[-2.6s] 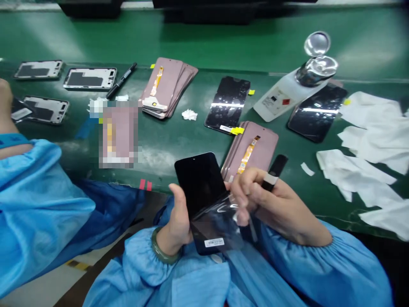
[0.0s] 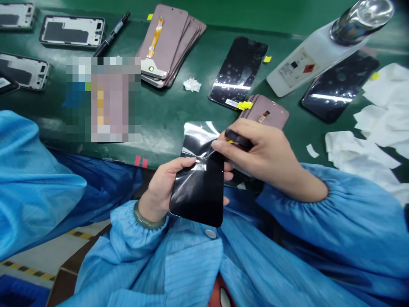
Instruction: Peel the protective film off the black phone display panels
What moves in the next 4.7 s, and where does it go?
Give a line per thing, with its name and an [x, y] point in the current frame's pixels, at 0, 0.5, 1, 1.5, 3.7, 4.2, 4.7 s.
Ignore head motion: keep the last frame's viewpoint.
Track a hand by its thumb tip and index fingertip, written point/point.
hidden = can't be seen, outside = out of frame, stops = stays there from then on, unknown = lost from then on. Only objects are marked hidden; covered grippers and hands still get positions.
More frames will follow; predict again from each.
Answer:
black display panel with pink back: [199, 175] [200, 178] [94, 99] [100, 105] stops
black display panel with pink back: [268, 115] [268, 115] [268, 115] [273, 125] [195, 186] [194, 186] [209, 177]
black tweezers: [236, 139] [250, 165] [271, 153] [323, 158] hidden [357, 184] outside
white wiping cloth: [342, 152] [342, 152] [342, 152] [342, 152] [342, 152] [342, 152] [363, 137]
left hand: [195, 162]/[226, 164] [194, 162]/[223, 166] [120, 96]/[55, 77] [225, 124]/[175, 69] [199, 178]/[179, 145] [195, 163]/[178, 138] [204, 158]/[194, 125]
right hand: [211, 143]/[219, 152] [224, 170]/[219, 173] [249, 148]/[267, 160] [271, 145]/[268, 148] unknown

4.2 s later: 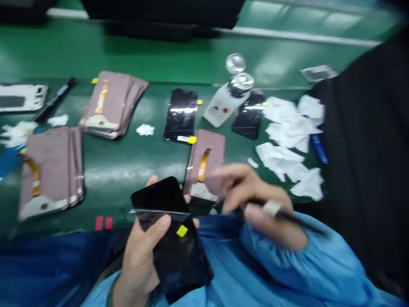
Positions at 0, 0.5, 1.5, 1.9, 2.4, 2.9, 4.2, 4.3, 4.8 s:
black display panel with pink back: [171, 237] [185, 219] [228, 230] [210, 224] [213, 227] [235, 242] stops
black tweezers: [281, 213] [335, 150] [314, 108] [312, 40] [321, 146] [307, 149] [229, 164] stops
white wiping cloth: [270, 160] [276, 153] [257, 137] [255, 93] [277, 159] [260, 173] [220, 178] stops
left hand: [167, 211]/[148, 181] [175, 201]/[159, 168] [229, 217]/[214, 167] [211, 205]/[185, 164] [213, 203]/[181, 163] [234, 219]/[197, 166] [233, 225]/[204, 169] [234, 226]/[205, 169] [235, 227]/[207, 172]
right hand: [239, 201]/[219, 203] [294, 143]/[289, 144] [286, 81]/[269, 98] [264, 48]/[262, 62] [289, 144]/[289, 148] [283, 149]/[269, 153] [224, 162]/[207, 175] [224, 161]/[208, 177] [225, 162]/[214, 182]

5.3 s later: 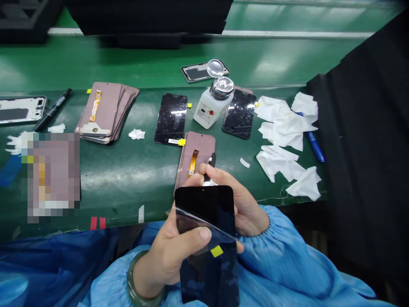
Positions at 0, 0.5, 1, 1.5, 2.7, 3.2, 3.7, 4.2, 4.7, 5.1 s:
black display panel with pink back: [207, 245] [199, 240] [191, 236] [192, 234] [185, 233] [165, 222] [146, 212] [158, 229] [170, 228] [161, 232]
black tweezers: [211, 165] [213, 164] [212, 164] [211, 163] [216, 189] [222, 199] [230, 213] [235, 182] [224, 187] [211, 190]
white wiping cloth: [210, 182] [221, 184] [219, 183] [217, 182] [244, 168] stops
left hand: [207, 229]/[193, 173] [203, 227]/[197, 178] [199, 223]/[191, 176] [199, 223]/[188, 175] [180, 227]/[181, 192] unknown
right hand: [204, 163]/[200, 184] [210, 159]/[207, 182] [206, 160]/[218, 187] [204, 158]/[210, 182] [198, 180]/[206, 191] unknown

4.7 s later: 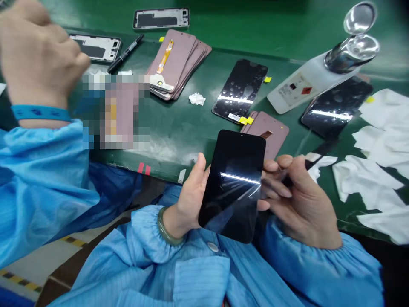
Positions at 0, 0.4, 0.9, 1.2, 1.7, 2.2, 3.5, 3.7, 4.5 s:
black display panel with pink back: [233, 186] [233, 182] [232, 175] [233, 174] [143, 115] [113, 110] stops
black display panel with pink back: [268, 136] [268, 136] [268, 136] [268, 136] [268, 136] [268, 136] [259, 203] [235, 202] [224, 205]
black tweezers: [300, 171] [292, 167] [268, 106] [280, 117] [295, 163] [271, 155] [312, 179] [293, 194] [270, 228]
left hand: [208, 152]/[255, 168] [233, 192]/[242, 167] [218, 178]/[222, 157] [218, 180]/[219, 152] [151, 141]/[132, 96] [186, 124]/[173, 88] [220, 191]/[269, 175] [222, 176]/[211, 139] [219, 188]/[204, 154]
right hand: [291, 150]/[274, 172] [246, 157]/[247, 150] [226, 125]/[227, 124] [234, 134]/[235, 127] [279, 154]/[276, 152] [252, 153]/[262, 161] [273, 158]/[265, 167] [265, 169]/[265, 175] [255, 189]/[236, 193]

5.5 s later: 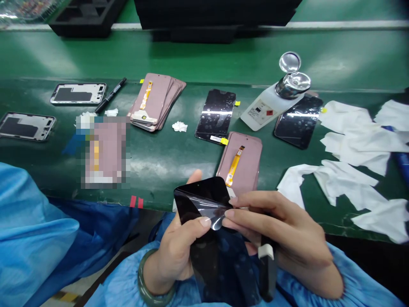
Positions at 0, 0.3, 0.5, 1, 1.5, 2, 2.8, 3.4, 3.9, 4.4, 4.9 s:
black display panel with pink back: [216, 239] [207, 224] [190, 198] [195, 209] [217, 231] [214, 213] [213, 219] [219, 218] [140, 172] [105, 148] [98, 153]
black tweezers: [267, 256] [258, 265] [251, 237] [242, 197] [279, 186] [275, 181] [245, 211] [250, 168] [258, 170] [265, 171] [270, 173]
left hand: [208, 218]/[194, 176] [209, 233]/[190, 174] unknown
right hand: [233, 218]/[225, 221] [223, 220]/[209, 230] [168, 247]/[159, 259] [209, 192]/[207, 202] [263, 197]/[256, 211] [257, 183]/[255, 197] [244, 194]/[226, 197] [217, 177]/[225, 181] unknown

